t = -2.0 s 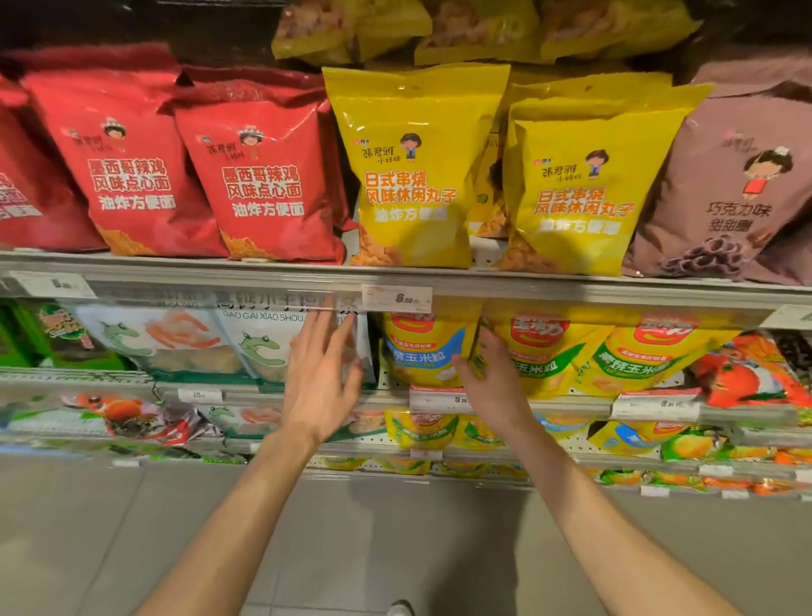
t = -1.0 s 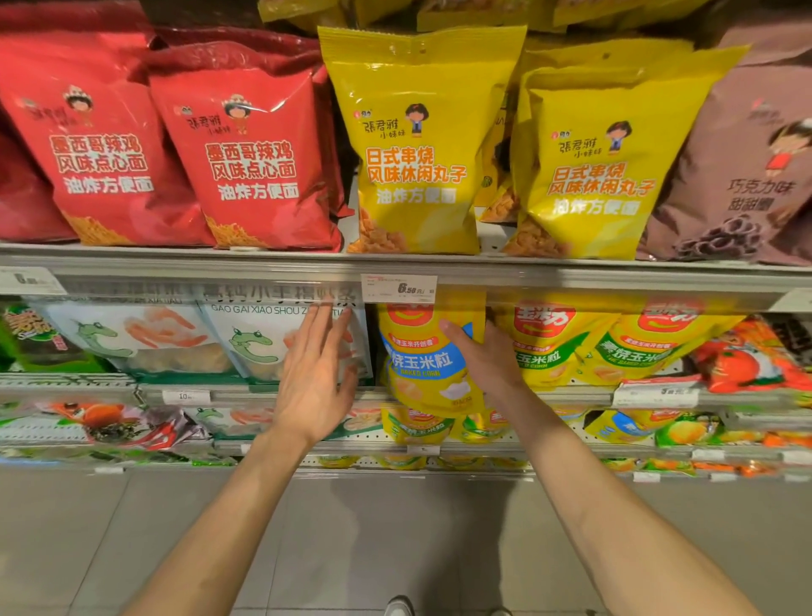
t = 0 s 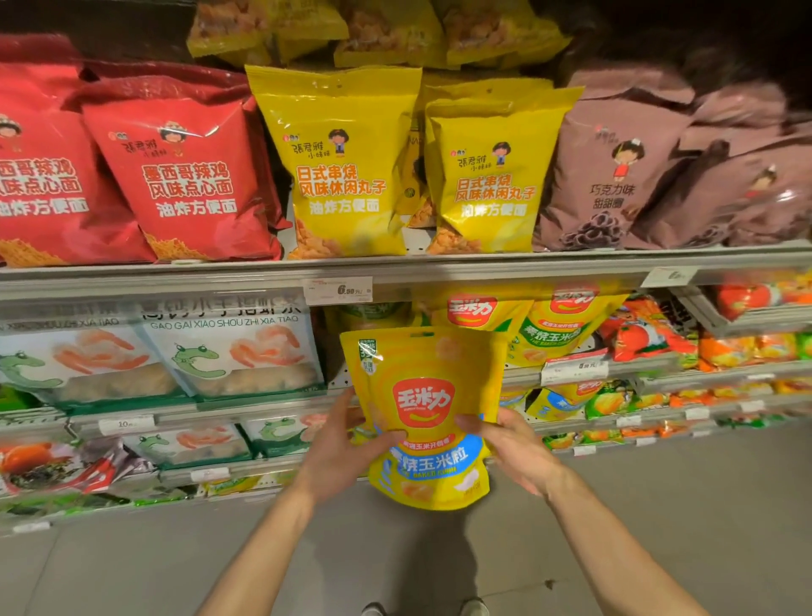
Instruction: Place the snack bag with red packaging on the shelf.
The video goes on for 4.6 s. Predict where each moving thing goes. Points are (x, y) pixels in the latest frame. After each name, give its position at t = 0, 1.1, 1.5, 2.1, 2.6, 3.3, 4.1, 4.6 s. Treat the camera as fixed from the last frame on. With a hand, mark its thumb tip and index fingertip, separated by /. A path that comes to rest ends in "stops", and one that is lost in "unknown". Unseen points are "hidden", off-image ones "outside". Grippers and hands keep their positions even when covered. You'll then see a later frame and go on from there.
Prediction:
yellow corn kernel bag with blue band: (425, 419) (646, 373) (580, 362) (555, 352) (547, 355) (544, 361) (633, 349) (617, 331)
yellow corn kernel bag with green band: (562, 320) (562, 320) (562, 315) (571, 322) (576, 334) (607, 356) (686, 372) (662, 361)
left hand: (403, 440)/(373, 391) (600, 392)/(542, 374) (547, 383)/(501, 367) (522, 372)/(477, 364) (515, 374)/(471, 366) (511, 379)/(468, 370) (602, 353)/(559, 333) (595, 332)/(553, 326)
right hand: (455, 419)/(444, 408) (634, 377)/(611, 359) (600, 325)/(610, 305) (587, 316)/(587, 308) (601, 327)/(597, 318) (633, 349)/(630, 335) (721, 378)/(704, 365) (690, 366)/(681, 353)

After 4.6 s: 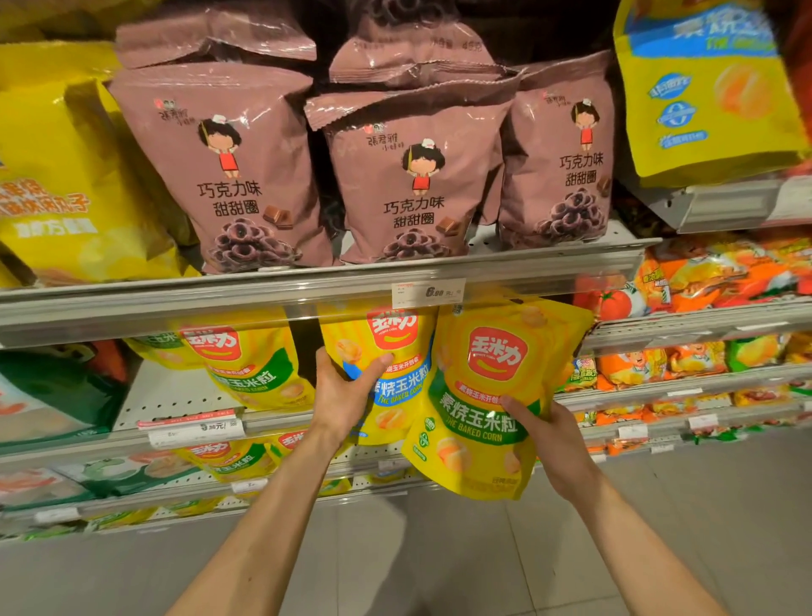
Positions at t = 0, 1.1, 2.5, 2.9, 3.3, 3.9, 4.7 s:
yellow corn kernel bag with blue band: (387, 362) (378, 344) (373, 347) (369, 348) stops
yellow corn kernel bag with green band: (488, 391) (492, 388) (479, 389) (489, 396) (510, 408) (402, 440) outside
left hand: (388, 360)/(351, 352) (370, 339)/(337, 339) (377, 369)/(335, 343) (373, 382)/(320, 355) (417, 431)/(394, 410) (390, 473)/(350, 436) (37, 466)/(2, 428)
right hand: (504, 400)/(505, 382) (509, 398)/(510, 383) (499, 399)/(500, 382) (505, 408)/(505, 390) (523, 428)/(520, 407) (431, 460)/(429, 432) (111, 439)/(97, 426)

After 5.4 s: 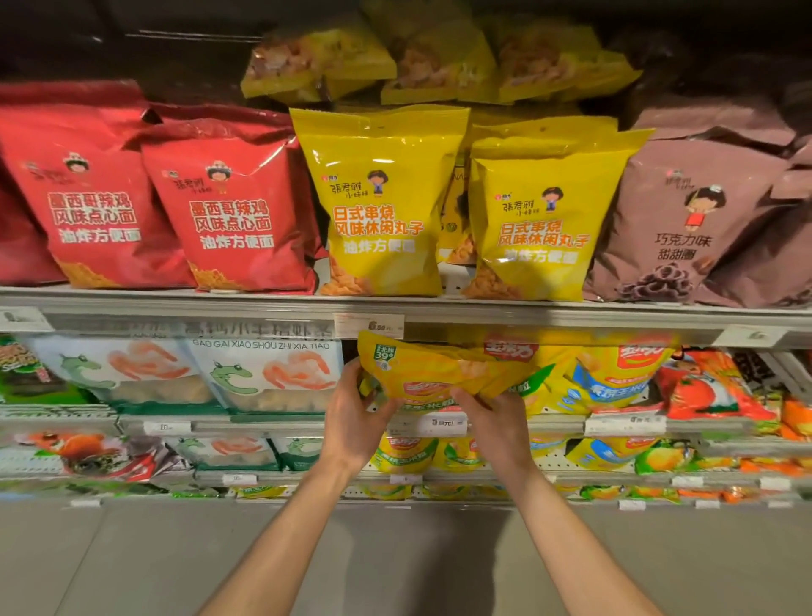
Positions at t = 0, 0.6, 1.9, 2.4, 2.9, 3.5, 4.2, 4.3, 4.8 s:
yellow corn kernel bag with green band: (431, 378) (416, 378) (412, 369) (411, 372) (406, 371) stops
left hand: (401, 399)/(377, 363) (392, 367)/(371, 348) (391, 369)/(377, 343) (349, 362)/(362, 381) (355, 366)/(340, 363) (338, 387)/(337, 379) (463, 452)/(463, 443) (503, 438)/(504, 432) (668, 409)/(664, 400)
right hand: (455, 390)/(459, 403) (436, 378)/(440, 377) (449, 350)/(454, 362) (452, 352)/(462, 373) (440, 352)/(442, 363) (470, 392)/(466, 401) (624, 474)/(614, 466) (659, 463)/(649, 460) outside

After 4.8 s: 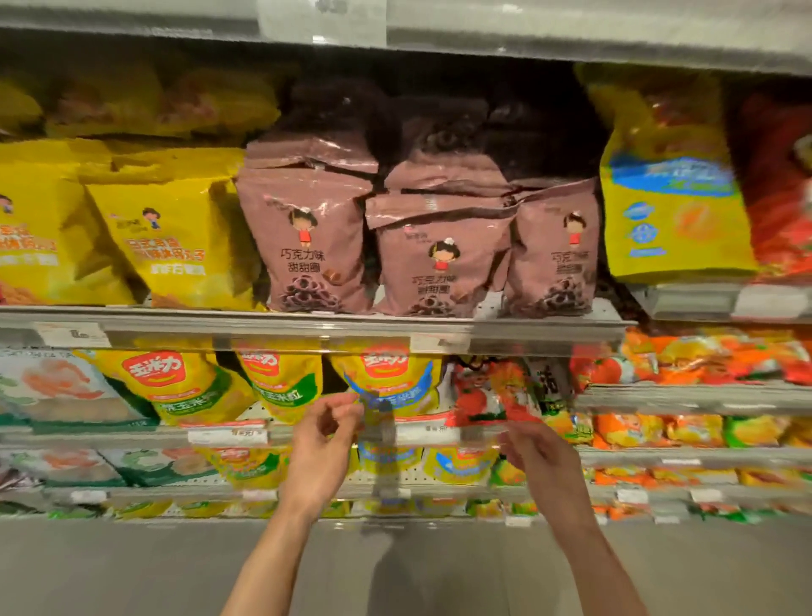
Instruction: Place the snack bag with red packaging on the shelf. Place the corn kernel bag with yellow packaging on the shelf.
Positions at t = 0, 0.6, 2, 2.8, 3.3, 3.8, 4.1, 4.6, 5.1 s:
red tomato potato snack bag: (492, 391) (492, 391) (523, 417) (583, 444) (762, 301) (796, 236) (778, 229) (789, 228) (742, 218)
yellow corn kernel bag with blue band: (669, 184) (669, 184) (669, 184) (669, 184) (669, 184) (663, 190) (668, 187) (633, 175) (611, 211)
left hand: (356, 411)/(358, 403) (401, 390)/(398, 379) (506, 410)/(481, 411) (592, 489)/(559, 445) (747, 296)/(720, 266) (689, 210)/(621, 180) (709, 200)/(638, 171) (651, 188)/(598, 172) (621, 231)/(573, 205)
right hand: (514, 430)/(504, 431) (530, 405)/(522, 407) (555, 434)/(570, 427) (627, 477)/(614, 461) outside outside outside outside outside

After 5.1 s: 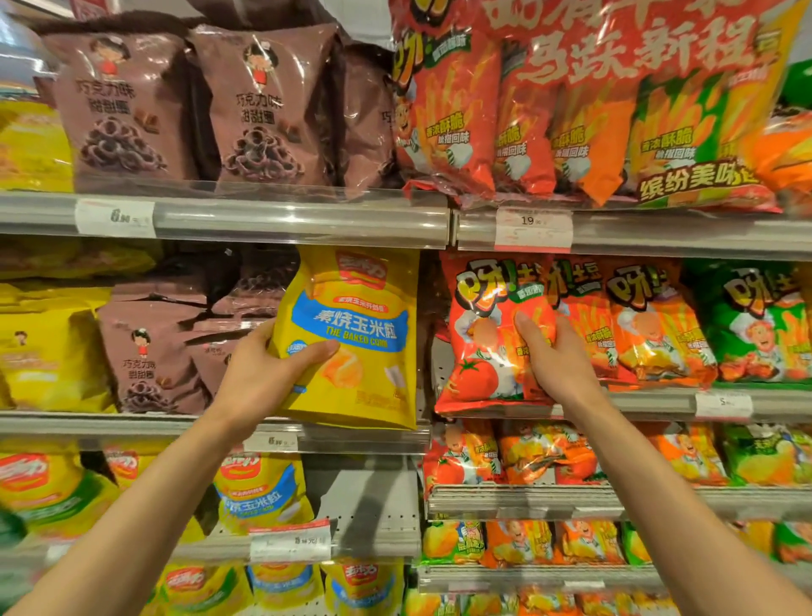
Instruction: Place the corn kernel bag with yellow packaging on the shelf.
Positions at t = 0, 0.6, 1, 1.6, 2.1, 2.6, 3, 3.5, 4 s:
red tomato potato snack bag: (499, 333) (457, 316) (461, 317) (467, 307) stops
yellow corn kernel bag with blue band: (351, 330) (344, 331) (349, 336) (352, 365) (361, 432) (358, 464) (349, 488) (353, 484) (349, 479)
left hand: (331, 345)/(317, 326) (326, 349)/(308, 326) (329, 356)/(314, 334) (324, 407)/(307, 369) (345, 453)/(329, 441) (353, 494)/(327, 465) (335, 500)/(315, 509) (337, 494)/(324, 497) (338, 472)/(321, 503)
right hand: (522, 309)/(531, 309) (469, 313)/(499, 286) (464, 336)/(485, 302) (386, 378)/(384, 371) (391, 465)/(399, 432) (388, 493)/(399, 476) (379, 508)/(396, 509) (369, 506)/(391, 482) (368, 475)/(388, 465)

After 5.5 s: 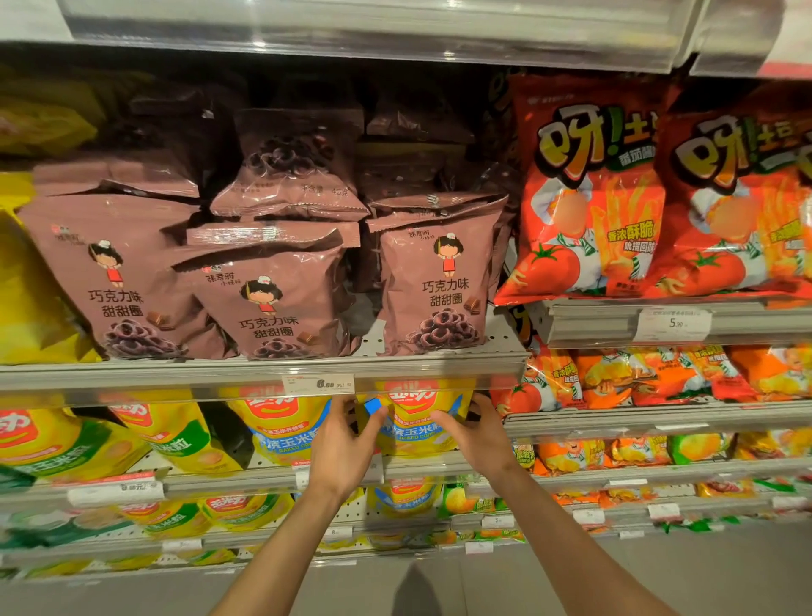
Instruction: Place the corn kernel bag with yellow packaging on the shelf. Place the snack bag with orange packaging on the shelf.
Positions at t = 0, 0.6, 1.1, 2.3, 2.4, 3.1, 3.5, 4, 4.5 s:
left hand: (385, 406)/(363, 402) (359, 433)/(361, 423) (462, 447)/(465, 436) outside outside outside outside outside outside
right hand: (436, 416)/(448, 405) (474, 436)/(472, 427) (626, 475)/(616, 467) outside outside outside outside outside outside

